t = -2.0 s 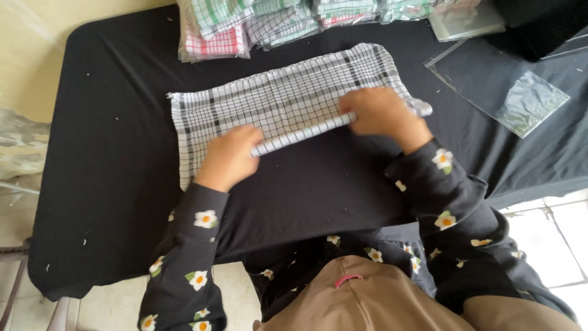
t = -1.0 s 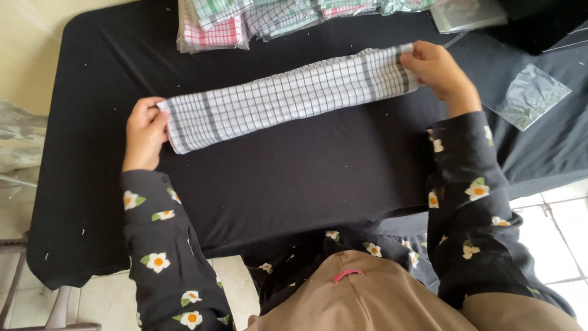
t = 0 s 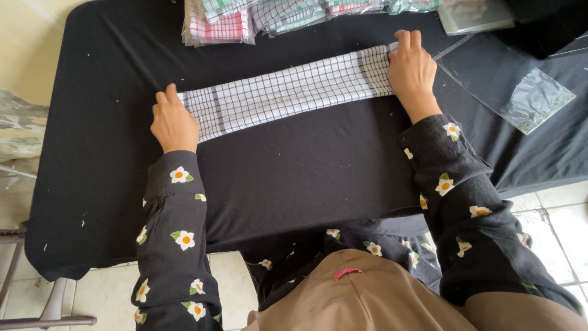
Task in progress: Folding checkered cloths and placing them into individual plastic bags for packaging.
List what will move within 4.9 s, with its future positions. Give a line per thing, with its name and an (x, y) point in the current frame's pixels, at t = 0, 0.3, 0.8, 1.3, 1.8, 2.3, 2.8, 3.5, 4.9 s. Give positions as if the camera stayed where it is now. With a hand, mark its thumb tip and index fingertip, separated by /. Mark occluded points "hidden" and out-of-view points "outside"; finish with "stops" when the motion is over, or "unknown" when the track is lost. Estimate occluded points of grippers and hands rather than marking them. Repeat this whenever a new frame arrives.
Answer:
black and white checkered cloth: (292, 91) (291, 92) (284, 94) (326, 82) (323, 78) (327, 82) (331, 78) (327, 84) (325, 89)
left hand: (175, 113)/(172, 87) (195, 104)/(179, 112) (177, 99)/(171, 102) (284, 68)/(278, 56) (346, 124)/(343, 132) (317, 109)/(298, 92) (311, 96)/(305, 101) (273, 98)/(281, 75) (317, 97)/(316, 82)
right hand: (395, 54)/(399, 38) (374, 56)/(386, 38) (317, 102)/(317, 84) (329, 65)/(308, 57) (332, 70)/(322, 53) (324, 85)/(322, 59) (321, 90)/(319, 64) (294, 123)/(293, 85) (315, 110)/(308, 82)

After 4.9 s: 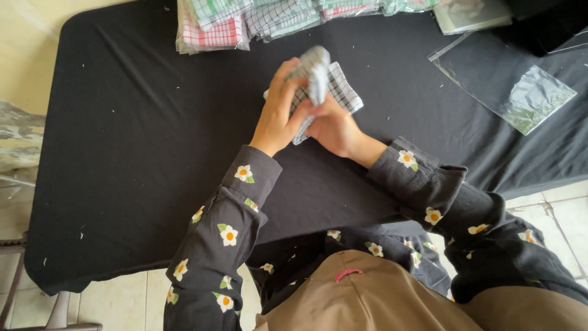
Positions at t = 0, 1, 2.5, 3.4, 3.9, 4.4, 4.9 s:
black and white checkered cloth: (317, 92) (321, 96) (313, 107) (313, 107) (313, 107) (316, 105) (332, 122)
clear plastic bag: (501, 82) (501, 82) (315, 54) (307, 61) (268, 66) (243, 71) (255, 73)
left hand: (310, 100)/(309, 84) (325, 130)/(334, 108) (294, 87)/(265, 65) (251, 75)/(282, 69) (276, 77)/(233, 45) (242, 71)/(218, 56) (251, 75)/(231, 57)
right hand: (308, 112)/(300, 84) (360, 73)/(351, 58) (331, 84)/(311, 96) (321, 73)/(318, 74) (297, 64)/(284, 64) (305, 88)/(310, 77) (318, 105)/(333, 96)

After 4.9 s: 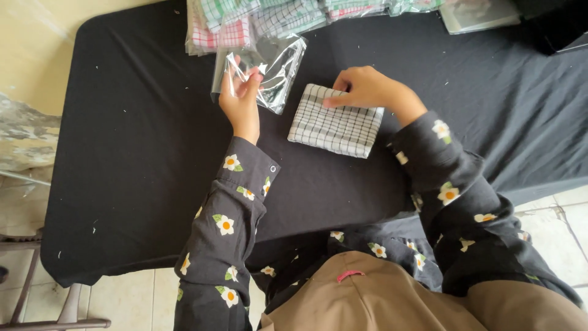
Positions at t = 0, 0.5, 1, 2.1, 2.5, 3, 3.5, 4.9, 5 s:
black and white checkered cloth: (336, 121) (335, 135) (326, 81) (314, 106) (315, 109) (307, 95) (295, 73) stops
clear plastic bag: (260, 72) (263, 70) (256, 60) (276, 57) (277, 62) (266, 66) (228, 75) (235, 75) (236, 73)
left hand: (257, 75)/(237, 58) (257, 75)/(237, 58) (256, 70)/(238, 55) (278, 77)/(255, 44) (287, 82)/(267, 48) (277, 81)/(261, 55) (262, 68)/(204, 56) (271, 75)/(237, 69) (271, 71)/(237, 64)
right hand: (323, 105)/(338, 96) (324, 139)/(323, 121) (331, 78)/(322, 68) (324, 64)/(309, 85) (323, 66)/(310, 84) (334, 55)/(301, 96) (311, 87)/(300, 81) (300, 85)/(300, 78) (300, 85)/(300, 76)

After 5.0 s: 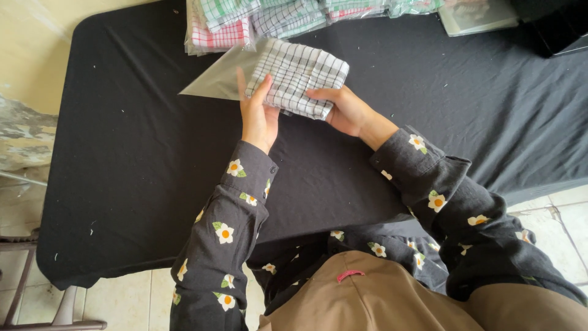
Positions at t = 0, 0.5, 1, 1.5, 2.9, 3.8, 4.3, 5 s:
black and white checkered cloth: (296, 78) (295, 72) (289, 69) (282, 62) (289, 57) (311, 57) (319, 71) (312, 88)
clear plastic bag: (235, 74) (234, 64) (219, 51) (232, 42) (292, 63) (317, 57) (325, 71) (321, 85)
left hand: (271, 72)/(236, 64) (285, 73)/(262, 50) (251, 64)/(258, 52) (284, 72)/(274, 52) (300, 82)/(290, 68) (245, 71)/(245, 61) (242, 66)/(250, 59) (295, 82)/(280, 66)
right hand: (300, 86)/(300, 77) (305, 85)/(306, 82) (295, 98)/(303, 80) (324, 55)/(298, 68) (326, 62)/(297, 69) (357, 34)/(318, 61) (357, 44)/(326, 70) (341, 64)/(325, 80)

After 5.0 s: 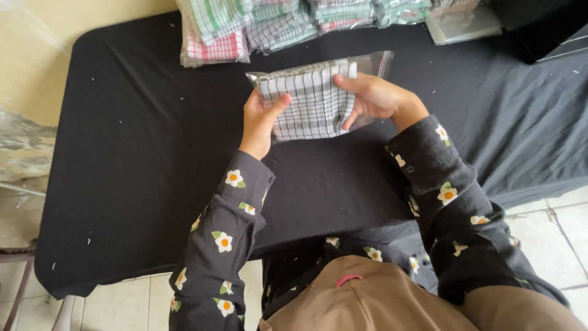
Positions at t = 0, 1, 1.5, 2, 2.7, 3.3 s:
black and white checkered cloth: (309, 100) (303, 69) (316, 115) (313, 99) (302, 114) (303, 117)
clear plastic bag: (318, 97) (307, 64) (313, 106) (310, 81) (299, 105) (299, 105)
left hand: (292, 95)/(278, 79) (269, 88)/(263, 75) (293, 95)/(287, 74) (291, 93)/(296, 92) (295, 99)/(283, 72) (301, 106)/(282, 94)
right hand: (336, 78)/(321, 93) (335, 60)/(329, 45) (324, 70)/(318, 76) (346, 50)/(337, 36) (305, 97)/(310, 64) (305, 103)/(307, 86)

